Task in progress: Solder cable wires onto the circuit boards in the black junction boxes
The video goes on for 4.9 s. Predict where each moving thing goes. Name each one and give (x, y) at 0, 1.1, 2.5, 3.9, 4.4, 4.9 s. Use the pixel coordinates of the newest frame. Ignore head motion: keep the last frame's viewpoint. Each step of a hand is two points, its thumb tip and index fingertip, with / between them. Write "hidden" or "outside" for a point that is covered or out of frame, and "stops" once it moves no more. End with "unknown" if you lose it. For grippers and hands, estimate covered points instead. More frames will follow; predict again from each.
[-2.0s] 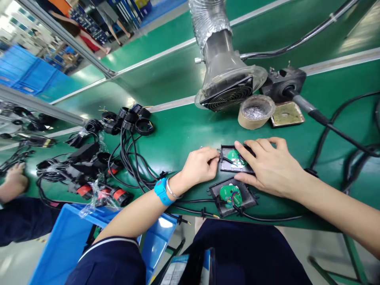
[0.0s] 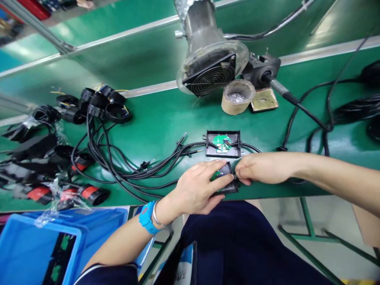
black junction box with circuit board: (222, 179) (217, 178) (209, 177) (222, 178) (223, 175) (219, 180)
left hand: (222, 197)/(231, 177) (225, 204)/(235, 178) (196, 186)/(200, 180) (199, 181)/(198, 182) (201, 184)/(199, 179) (206, 181)/(211, 169)
right hand: (241, 173)/(251, 186) (245, 175)/(238, 174) (205, 186)/(209, 183) (220, 193)/(219, 173) (196, 201)/(203, 176) (299, 187)/(287, 171)

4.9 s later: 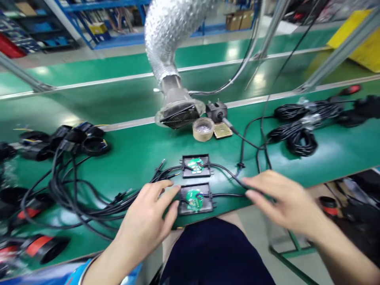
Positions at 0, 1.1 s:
left hand: (181, 201)/(185, 188) (259, 137)/(254, 127)

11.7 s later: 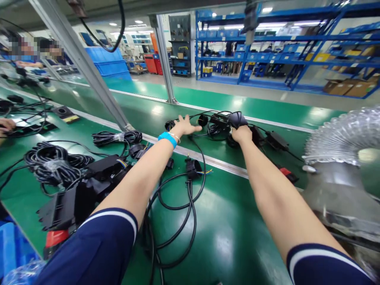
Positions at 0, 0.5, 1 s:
black cable with round cap: (191, 210) (191, 210) (193, 222)
left hand: (196, 123)/(192, 120) (194, 129)/(191, 125) (188, 176)/(189, 163)

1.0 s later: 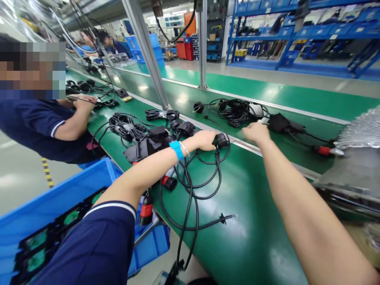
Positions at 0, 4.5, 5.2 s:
black cable with round cap: (214, 182) hidden (200, 180)
left hand: (214, 147)/(216, 138) (121, 218)/(119, 213) unknown

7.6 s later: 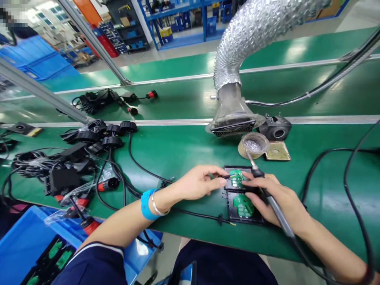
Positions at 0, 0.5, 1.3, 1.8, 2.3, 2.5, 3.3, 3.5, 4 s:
soldering iron: (270, 199) (283, 205) (261, 205) (268, 214) (282, 219) (280, 212) (294, 209) (287, 213) (277, 212)
black cable with round cap: (148, 172) (151, 172) (204, 176) (192, 190) (159, 176) (161, 174) (144, 176) (144, 175) (142, 173)
left hand: (228, 182)/(229, 177) (248, 192)/(241, 189) (250, 185)/(233, 180) unknown
right hand: (250, 191)/(247, 183) (248, 191)/(258, 177) (251, 193)/(260, 186) (256, 201)/(261, 191) (250, 200)/(261, 193) (249, 198)/(259, 190) (273, 198)/(272, 177) (268, 202)/(266, 185) (262, 199)/(255, 189)

